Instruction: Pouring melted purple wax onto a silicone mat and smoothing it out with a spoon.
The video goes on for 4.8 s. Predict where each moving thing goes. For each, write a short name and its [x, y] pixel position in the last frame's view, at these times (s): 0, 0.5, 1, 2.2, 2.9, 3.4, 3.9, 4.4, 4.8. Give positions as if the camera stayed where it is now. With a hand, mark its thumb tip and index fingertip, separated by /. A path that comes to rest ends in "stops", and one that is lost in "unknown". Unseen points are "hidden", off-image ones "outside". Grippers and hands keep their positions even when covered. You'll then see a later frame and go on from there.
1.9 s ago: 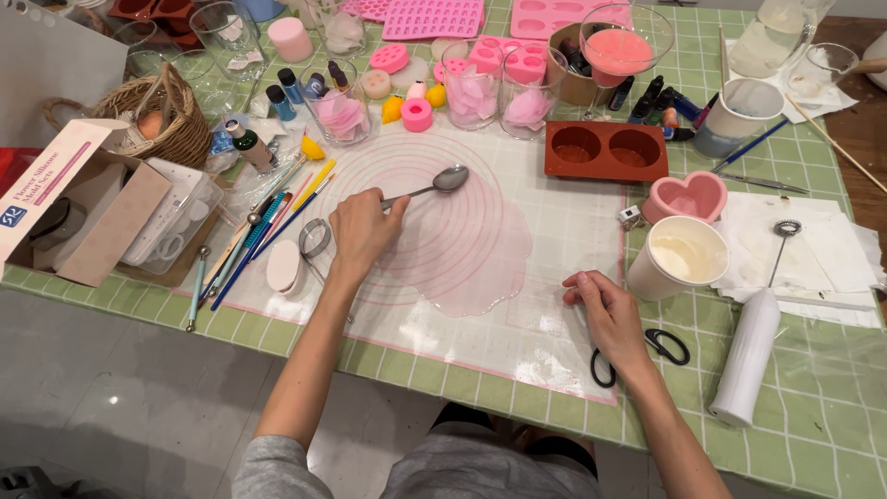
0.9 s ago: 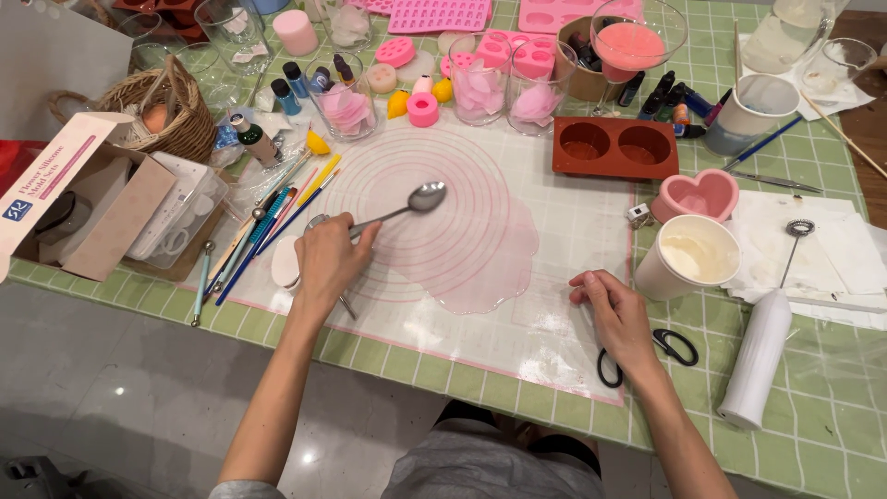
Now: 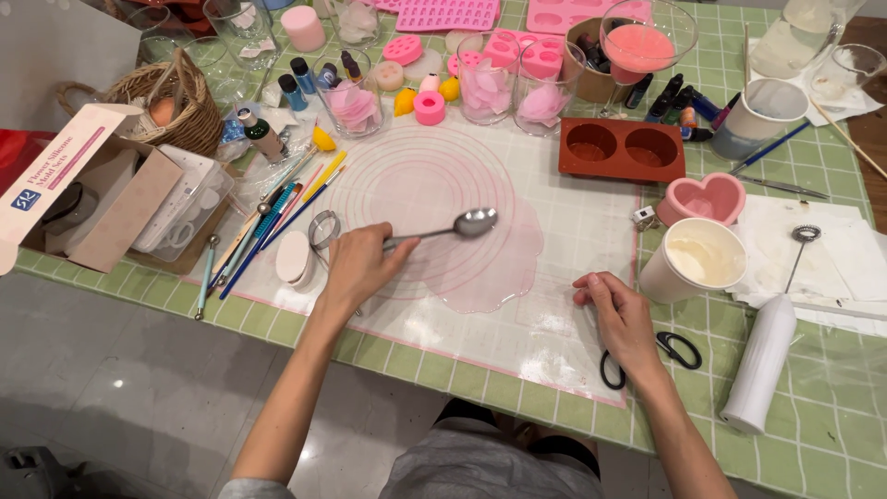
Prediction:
metal spoon: [439, 231] [406, 183] [440, 216] [432, 258] [456, 257] [484, 227] [469, 211] [464, 212] [450, 184]
left hand: [415, 244]/[385, 252] [394, 198]/[369, 210] [420, 227]/[392, 234] [400, 262]/[367, 261] [425, 259]/[391, 260] [455, 231]/[423, 233] [444, 217]/[415, 221] [441, 218]/[410, 225] [433, 193]/[407, 202]

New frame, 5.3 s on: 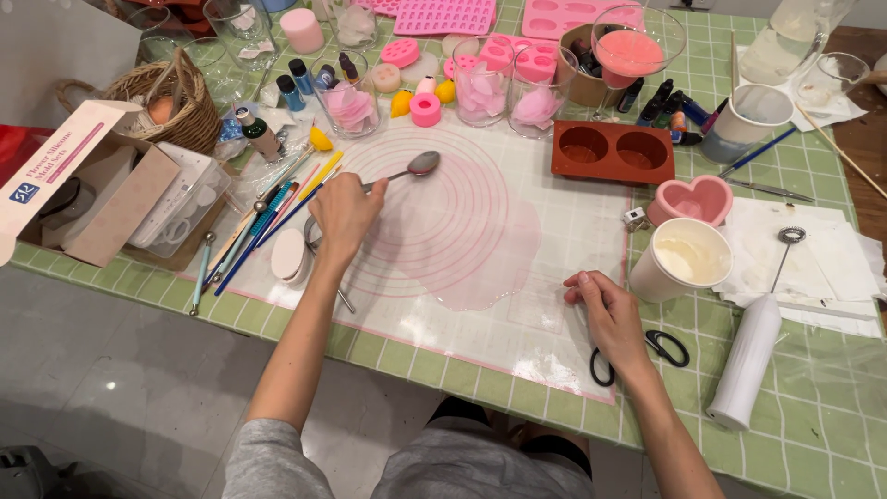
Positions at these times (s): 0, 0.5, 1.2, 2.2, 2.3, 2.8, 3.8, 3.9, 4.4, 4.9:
metal spoon: [396, 175] [450, 217] [380, 210] [419, 245] [420, 255] [445, 269] [456, 261] [464, 271] [477, 217] [468, 198]
left hand: [386, 184]/[360, 198] [430, 225]/[400, 233] [363, 224]/[340, 236] [389, 258]/[356, 265] [386, 264]/[351, 270] [412, 272]/[379, 269] [422, 261]/[390, 258] [430, 267]/[400, 261] [451, 224]/[420, 224] [449, 206]/[421, 210]

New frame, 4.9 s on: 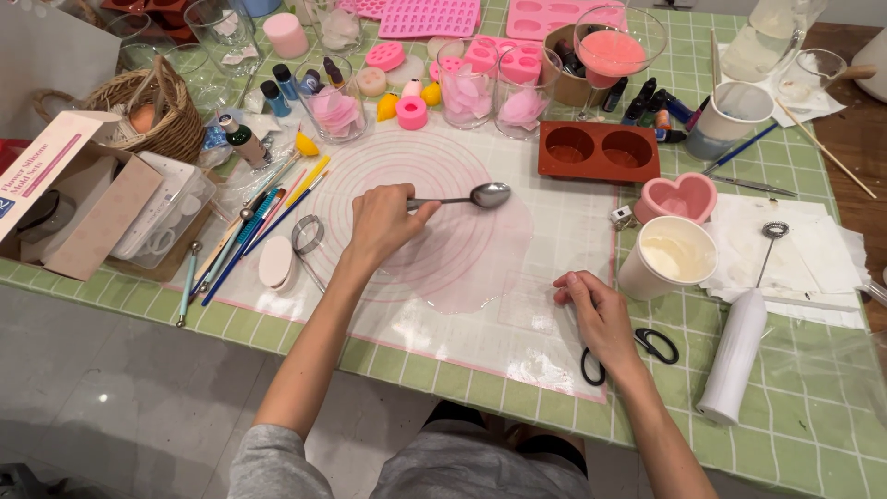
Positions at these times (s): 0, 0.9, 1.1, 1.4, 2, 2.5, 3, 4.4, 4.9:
metal spoon: [456, 200] [446, 202] [434, 180] [441, 185] [408, 175] [357, 185] [374, 239] [344, 239] [391, 278]
left hand: [437, 208]/[410, 213] [428, 210]/[400, 212] [420, 197]/[398, 194] [423, 200]/[398, 201] [395, 187]/[372, 197] [345, 198]/[321, 216] [346, 259]/[319, 275] [324, 261]/[304, 273] [363, 294]/[336, 303]

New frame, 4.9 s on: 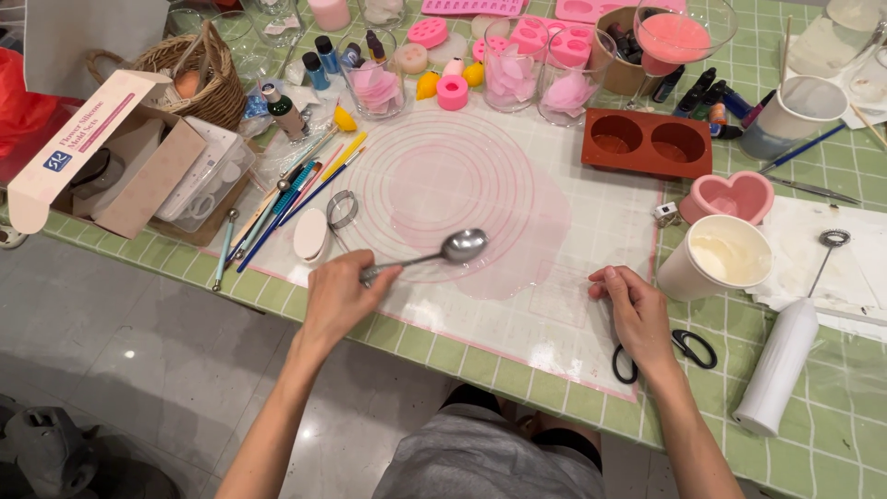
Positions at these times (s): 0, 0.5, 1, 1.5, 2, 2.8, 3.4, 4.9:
metal spoon: [427, 258] [423, 242] [455, 287] [469, 265] [405, 212] [415, 200] [424, 239] [403, 235]
left hand: [399, 272]/[371, 278] [398, 260]/[370, 268] [420, 290]/[387, 287] [436, 270]/[406, 267] [383, 227]/[360, 234] [393, 216]/[370, 224] [392, 249]/[359, 258] [378, 252]/[356, 263]

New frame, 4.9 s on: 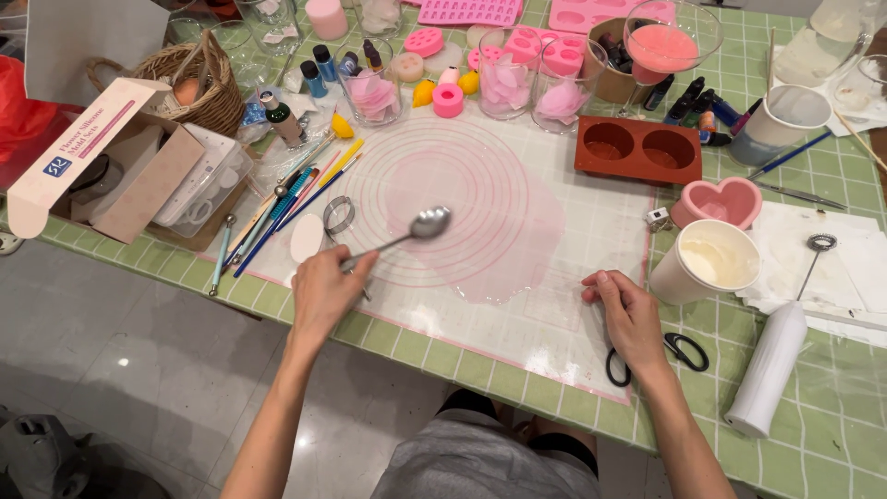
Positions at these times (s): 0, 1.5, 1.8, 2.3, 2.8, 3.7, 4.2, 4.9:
metal spoon: [399, 240] [453, 166] [478, 188] [460, 180] [395, 180] [373, 196] [359, 224] [356, 238]
left hand: [375, 256]/[353, 268] [438, 175]/[415, 185] [459, 195]/[435, 203] [442, 189]/[420, 198] [380, 197]/[358, 204] [358, 210]/[339, 221] [341, 244]/[320, 261] [338, 257]/[317, 274]

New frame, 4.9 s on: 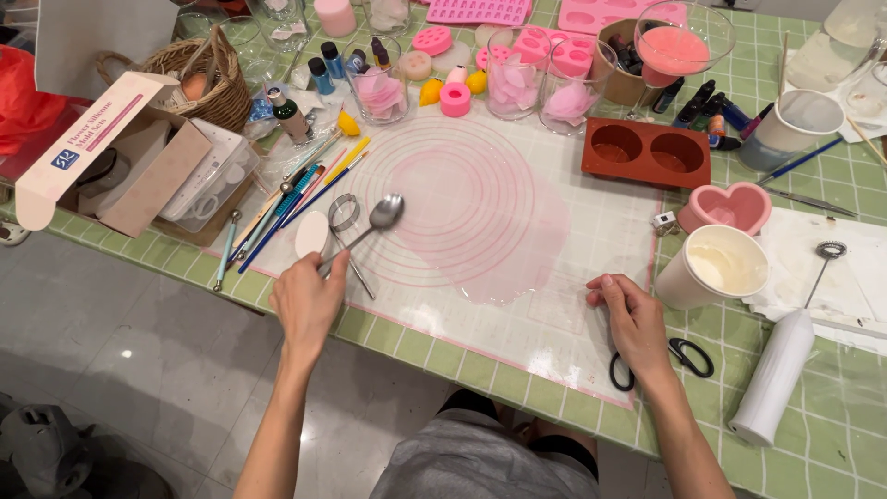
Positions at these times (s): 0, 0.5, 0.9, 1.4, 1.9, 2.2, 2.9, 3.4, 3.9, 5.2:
metal spoon: [363, 236] [367, 198] [365, 236] [363, 199] [427, 175] [490, 183] [480, 176] [480, 178] [486, 162] [470, 158]
left hand: [344, 255]/[323, 271] [350, 218]/[330, 230] [346, 254]/[325, 270] [350, 216]/[332, 229] [415, 185]/[395, 200] [471, 190]/[449, 194] [466, 182]/[442, 195] [461, 186]/[438, 195] [472, 174]/[455, 172] [453, 166]/[432, 176]

